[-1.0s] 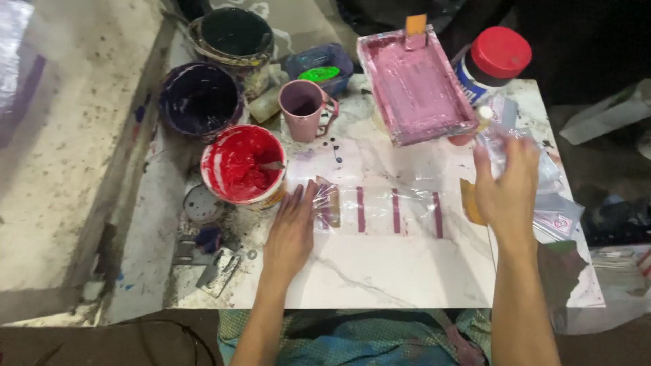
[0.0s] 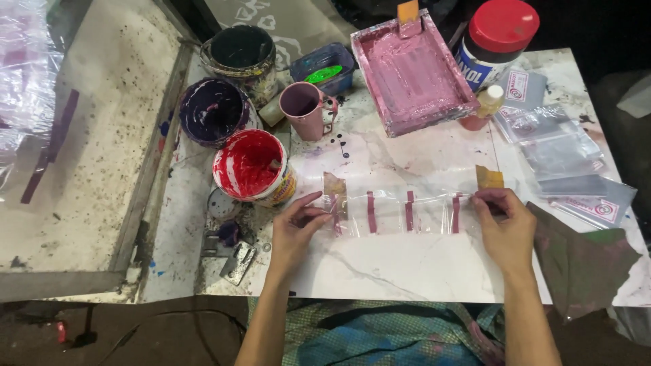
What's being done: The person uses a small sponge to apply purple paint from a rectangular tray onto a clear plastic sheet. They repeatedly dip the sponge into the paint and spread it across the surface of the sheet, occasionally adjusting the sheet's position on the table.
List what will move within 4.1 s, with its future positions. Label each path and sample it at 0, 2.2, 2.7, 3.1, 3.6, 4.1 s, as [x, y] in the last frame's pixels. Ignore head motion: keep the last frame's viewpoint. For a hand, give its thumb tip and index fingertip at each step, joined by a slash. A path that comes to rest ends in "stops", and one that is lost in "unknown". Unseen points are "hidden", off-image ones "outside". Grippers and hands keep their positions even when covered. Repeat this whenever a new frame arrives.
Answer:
plain clear plastic sheet: hidden hidden hidden hidden [560, 164] [641, 110]
dark green rag: [582, 264] [582, 264] [513, 263] [496, 263] [552, 268] [551, 268]
plastic packet with pink label: [592, 202] [577, 182] [594, 200] stops
left hand: [330, 220]/[322, 194] [231, 206]/[231, 157] [467, 271]/[470, 248] [490, 237]/[489, 232] [554, 264]/[550, 261] [544, 256]/[545, 227]
right hand: [477, 200]/[478, 197] [570, 169]/[574, 164] [495, 277]/[501, 270] [568, 213]/[562, 210] [565, 166]/[558, 163] outside

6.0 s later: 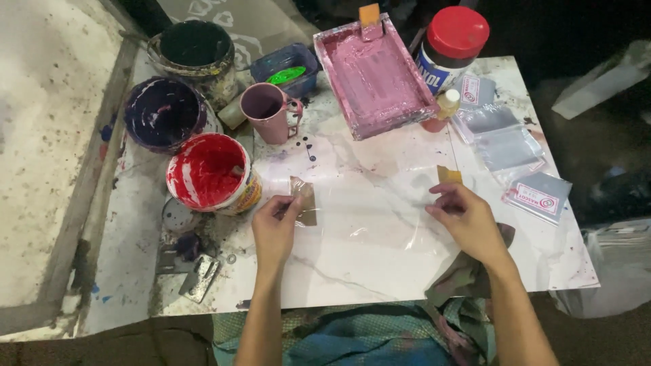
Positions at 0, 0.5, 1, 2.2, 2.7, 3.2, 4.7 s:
plain clear plastic sheet: [368, 216] [371, 199] [377, 201] [371, 198] [366, 195] [360, 194] [360, 194]
pink rectangular screen tray: [374, 76] [374, 76] [374, 76] [374, 76] [374, 76] [370, 76] [331, 203]
left hand: [300, 199]/[298, 200] [305, 196]/[286, 189] [329, 206]/[311, 182] [307, 219]/[301, 204] [298, 222]/[299, 206] [289, 218]/[294, 206] [326, 262]/[303, 224]
right hand: [430, 213]/[432, 192] [440, 181]/[450, 160] [414, 225]/[436, 193] [430, 218]/[440, 195] [455, 203]/[465, 181] [438, 99]/[425, 112] [390, 245]/[392, 236]

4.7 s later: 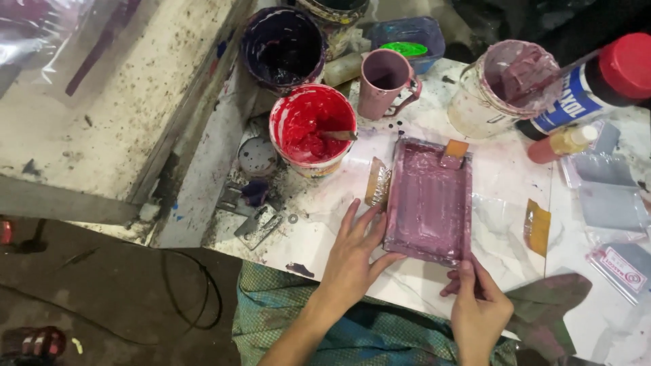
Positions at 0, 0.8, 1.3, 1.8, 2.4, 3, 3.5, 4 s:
pink rectangular screen tray: [429, 201] [398, 197] [395, 196] [396, 196] [390, 193] stops
small orange sponge squeegee: [455, 153] [455, 153] [455, 153] [422, 135] [384, 139] [370, 196] [362, 190] [370, 188]
left hand: [403, 258]/[391, 212] [363, 251]/[356, 211] [366, 255]/[346, 203] [397, 263]/[359, 189] [400, 257]/[352, 187] stops
right hand: [466, 263]/[467, 254] [423, 263]/[431, 250] [422, 262]/[434, 245] [432, 158]/[433, 134] [416, 166]/[417, 156] [403, 227]/[397, 210] [401, 215]/[391, 210] [407, 219]/[395, 205]

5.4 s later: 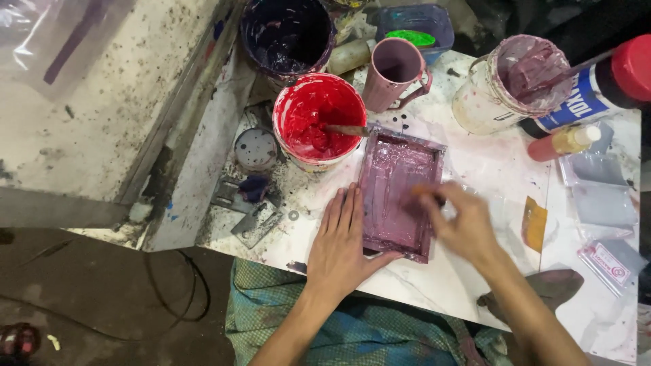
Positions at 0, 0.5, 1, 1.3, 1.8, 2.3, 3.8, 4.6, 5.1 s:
pink rectangular screen tray: [399, 193] [400, 195] [402, 194] [401, 194] [400, 194] [401, 195] [404, 197] [420, 197] [434, 176]
small orange sponge squeegee: [421, 193] [423, 161] [388, 177] [399, 226] [400, 227] [407, 215] [453, 138] stops
left hand: [403, 259]/[360, 191] [406, 258]/[357, 189] [406, 258]/[358, 190] [405, 259]/[359, 191] [405, 262]/[361, 192] [405, 258]/[359, 191] [404, 269]/[368, 195] [377, 252]/[390, 206] [389, 230]/[380, 161]
right hand: [413, 200]/[413, 196] [423, 166]/[420, 155] [397, 185]/[383, 173] [399, 234]/[389, 226] [402, 230]/[394, 225] [411, 221]/[399, 213] [488, 176]/[484, 139] [475, 179]/[471, 150] [484, 184]/[479, 154]

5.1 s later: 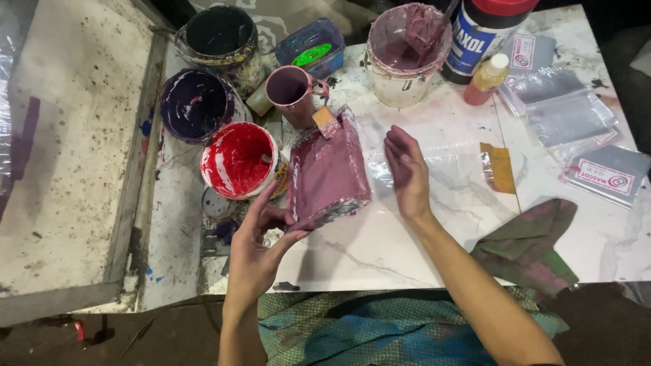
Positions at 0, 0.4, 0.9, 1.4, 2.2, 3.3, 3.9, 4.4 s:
pink rectangular screen tray: [328, 173] [363, 177] [380, 188] [374, 188] [367, 188] stops
small orange sponge squeegee: [325, 121] [325, 121] [325, 121] [325, 121] [362, 160] [368, 217] [379, 185] [368, 189]
left hand: [304, 233]/[273, 180] [347, 237]/[331, 190] [359, 251]/[336, 204] [373, 256]/[339, 199] [390, 244]/[334, 195] stops
right hand: [402, 156]/[394, 130] [410, 192]/[404, 178] [425, 221]/[423, 204] [427, 219]/[431, 194] [381, 167]/[382, 158] [384, 219]/[374, 215] [392, 187]/[385, 183] [380, 192]/[374, 190]

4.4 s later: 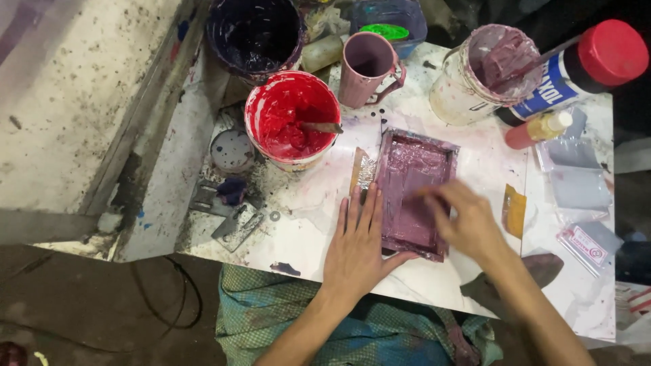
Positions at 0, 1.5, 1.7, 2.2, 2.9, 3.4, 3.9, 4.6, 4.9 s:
pink rectangular screen tray: [415, 194] [415, 192] [417, 195] [417, 195] [418, 196] [421, 195] [428, 196] [430, 178] [477, 203]
small orange sponge squeegee: [420, 195] [421, 231] [454, 177] [436, 162] [439, 148] [471, 140] stops
left hand: [420, 261]/[382, 193] [421, 262]/[381, 194] [421, 262]/[383, 195] [421, 262]/[383, 194] [422, 258]/[382, 192] [400, 253]/[397, 247] [395, 249]/[395, 238] [390, 235]/[382, 224] [446, 259]/[442, 243]
right hand: [423, 201]/[419, 197] [420, 235]/[412, 227] [449, 182]/[453, 177] [434, 166]/[438, 156] [449, 153]/[436, 129] [490, 175]/[492, 147] [500, 173]/[486, 148] [526, 196]/[499, 166] [505, 243]/[508, 218]

